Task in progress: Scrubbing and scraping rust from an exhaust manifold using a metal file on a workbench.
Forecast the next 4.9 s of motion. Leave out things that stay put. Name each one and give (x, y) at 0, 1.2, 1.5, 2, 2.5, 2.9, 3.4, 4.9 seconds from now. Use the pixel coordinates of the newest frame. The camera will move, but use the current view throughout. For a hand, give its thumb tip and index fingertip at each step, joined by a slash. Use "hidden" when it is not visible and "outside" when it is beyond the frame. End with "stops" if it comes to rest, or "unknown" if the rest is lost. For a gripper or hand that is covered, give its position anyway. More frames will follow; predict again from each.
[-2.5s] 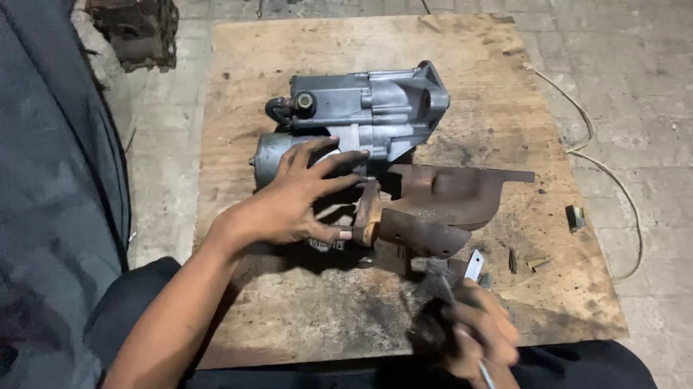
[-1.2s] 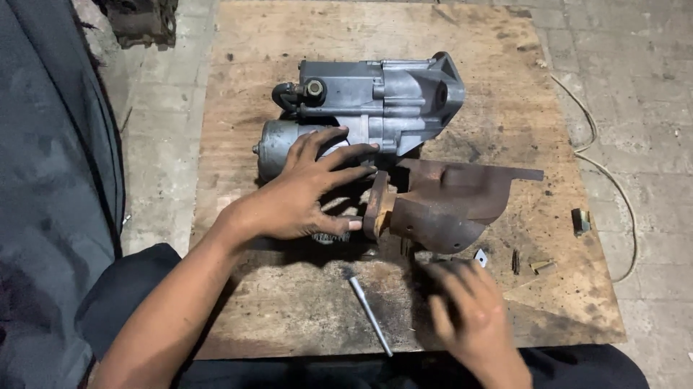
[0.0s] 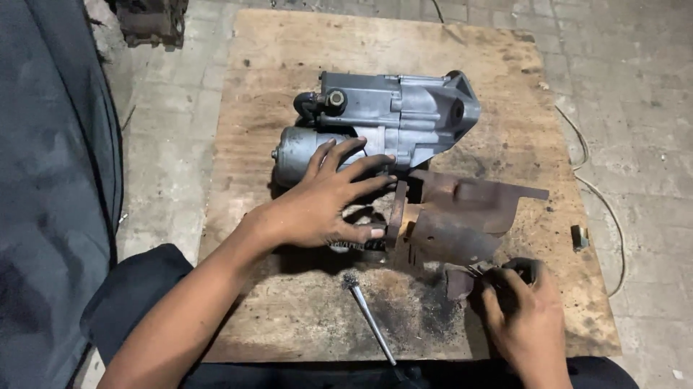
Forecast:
flat metal file: (486, 272) (394, 247) (397, 250) (425, 287) (402, 263) (397, 253) (395, 249) (396, 238)
right hand: (486, 288)/(499, 272) (390, 254)/(398, 247) (389, 252)/(402, 261) (420, 291)/(428, 285) (397, 286)/(405, 279) (397, 268)/(405, 253) (397, 268)/(397, 251) (393, 258)/(395, 255)

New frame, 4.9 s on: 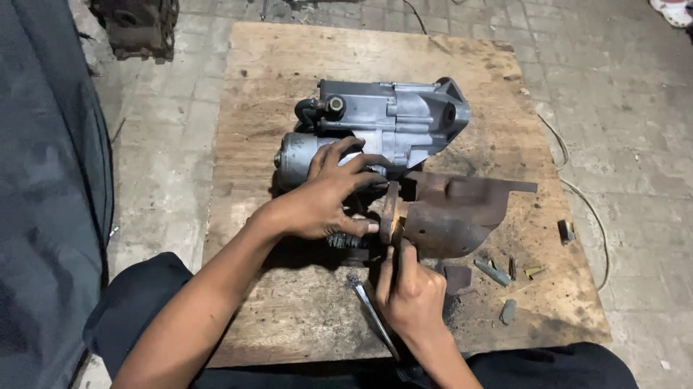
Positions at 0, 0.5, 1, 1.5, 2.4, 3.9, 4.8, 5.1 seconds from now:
flat metal file: (397, 234) (402, 243) (397, 247) (398, 246) (412, 242) (447, 247) (483, 244) (518, 239)
rusty exhaust manifold: (452, 213) (456, 215) (454, 214) (454, 215) (460, 217) stops
left hand: (372, 237)/(388, 180) (377, 236)/(387, 180) (375, 235)/(386, 180) (376, 237)/(388, 180) (392, 239)/(396, 181) (396, 242)/(400, 178) (394, 236)/(399, 179) (389, 235)/(396, 182)
right hand: (394, 255)/(395, 252) (408, 261)/(403, 257) (398, 263)/(392, 261) (405, 265)/(398, 260) (410, 261)/(413, 255) (442, 266)/(441, 261) (466, 271)/(457, 283) (494, 261)/(493, 267)

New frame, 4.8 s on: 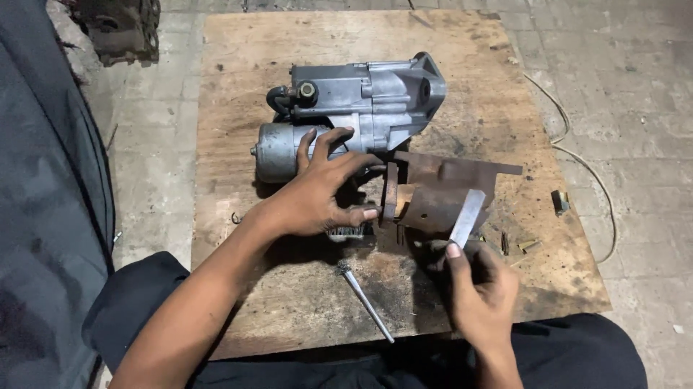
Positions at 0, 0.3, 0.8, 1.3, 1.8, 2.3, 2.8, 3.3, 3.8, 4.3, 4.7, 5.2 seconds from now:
small wire brush with silver handle: (367, 303) (367, 303) (367, 303) (367, 303) (367, 303) (367, 303) (367, 303) (367, 303) (364, 286) (387, 290) (386, 281) (417, 259)
flat metal file: (467, 219) (502, 212) (498, 202) (509, 207) (458, 242) (451, 247) stops
right hand: (453, 248)/(445, 261) (479, 236)/(480, 242) (476, 227)/(475, 235) (492, 230)/(485, 237) (452, 249)/(462, 243) (410, 235)/(387, 256) (407, 234)/(399, 256) (399, 237)/(390, 261) (369, 304)/(375, 284) (418, 273)/(412, 250) (386, 288)/(396, 282) (413, 258)/(418, 278)

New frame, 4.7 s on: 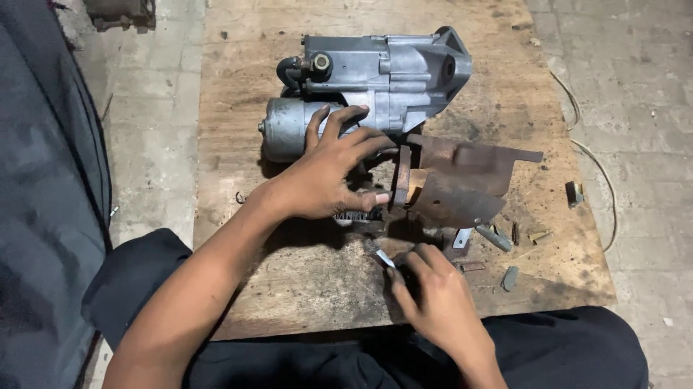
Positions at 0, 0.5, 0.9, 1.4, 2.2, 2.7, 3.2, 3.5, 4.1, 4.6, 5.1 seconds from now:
small wire brush with silver handle: (393, 268) (427, 247) (430, 244) (438, 245) (475, 252) (485, 247) (507, 257) (430, 241) (462, 246) (416, 261) (379, 271)
flat metal file: (463, 238) (463, 238) (463, 238) (463, 238) (463, 238) (463, 238) (463, 238) (463, 238) (463, 238) (463, 238) (465, 220)
rusty exhaust manifold: (460, 180) (457, 181) (457, 181) (457, 179) (457, 179) (457, 181) (458, 178) (460, 180) (460, 176) (451, 179) (446, 179)
left hand: (388, 206)/(394, 143) (385, 207)/(392, 143) (385, 206)/(390, 141) (384, 204)/(391, 140) (385, 204)/(390, 141) (387, 206)/(390, 142) (388, 204)/(393, 140) (389, 205)/(395, 142) (391, 204)/(397, 137) (364, 203)/(385, 150) (359, 198)/(385, 161)
right hand: (394, 275)/(403, 269) (423, 246)/(427, 267) (430, 243)/(417, 255) (440, 246)/(429, 244) (477, 256)/(474, 239) (484, 246)/(479, 237) (496, 261)/(490, 238) (428, 253)/(425, 235) (453, 259)/(477, 239) (416, 279)/(407, 249) (450, 233)/(476, 218)

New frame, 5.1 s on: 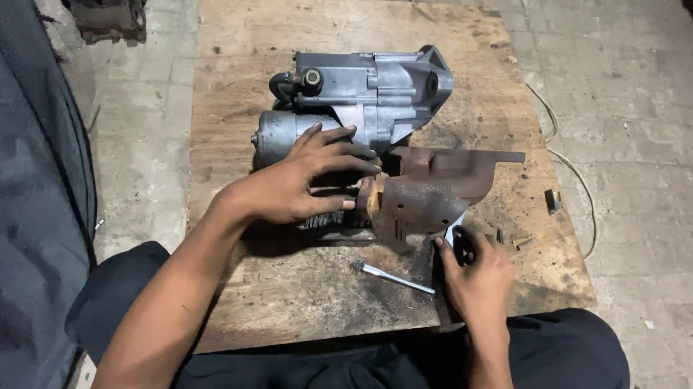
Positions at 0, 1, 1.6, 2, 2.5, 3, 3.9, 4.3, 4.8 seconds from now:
flat metal file: (453, 229) (480, 238) (392, 243) (382, 216) (377, 213) (375, 217) (373, 218) (375, 217) (385, 211)
right hand: (439, 242)/(463, 226) (479, 257)/(489, 236) (410, 253)/(408, 239) (394, 235)/(400, 220) (381, 235)/(381, 221) (388, 249)/(380, 227) (375, 246)/(376, 226) (399, 259)/(384, 228) (392, 240)/(401, 219)

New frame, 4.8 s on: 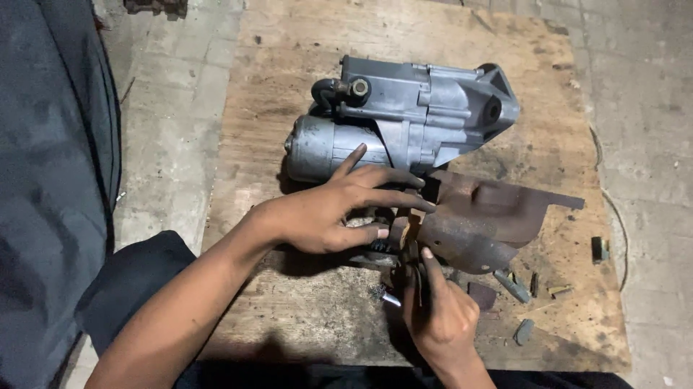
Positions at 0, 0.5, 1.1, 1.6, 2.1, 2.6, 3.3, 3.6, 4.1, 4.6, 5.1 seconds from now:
flat metal file: (416, 244) (419, 248) (439, 269) (492, 287) (470, 286) (543, 248) (508, 280) (525, 242) (511, 284) (410, 252) (407, 254)
rusty exhaust manifold: (479, 221) (478, 233) (497, 246) (498, 256) (490, 248) (479, 231) (485, 223) (484, 223) (478, 227) stops
left hand: (387, 236)/(425, 205) (392, 241)/(426, 186) (403, 262)/(431, 210) (398, 274)/(422, 219) (399, 288)/(406, 196) (406, 263)/(408, 203) (405, 265)/(413, 197) (400, 265)/(411, 197) (381, 264)/(408, 202) (391, 267)/(409, 199) (392, 265)/(410, 201)
right hand: (417, 272)/(432, 254) (430, 282)/(433, 250) (464, 300)/(457, 281) (499, 312)/(510, 297) (479, 309)/(505, 290) (560, 278)/(557, 269) (501, 290)/(500, 275) (531, 272)/(535, 254) (510, 294)/(520, 273) (415, 285)/(414, 272) (404, 277)/(396, 262)

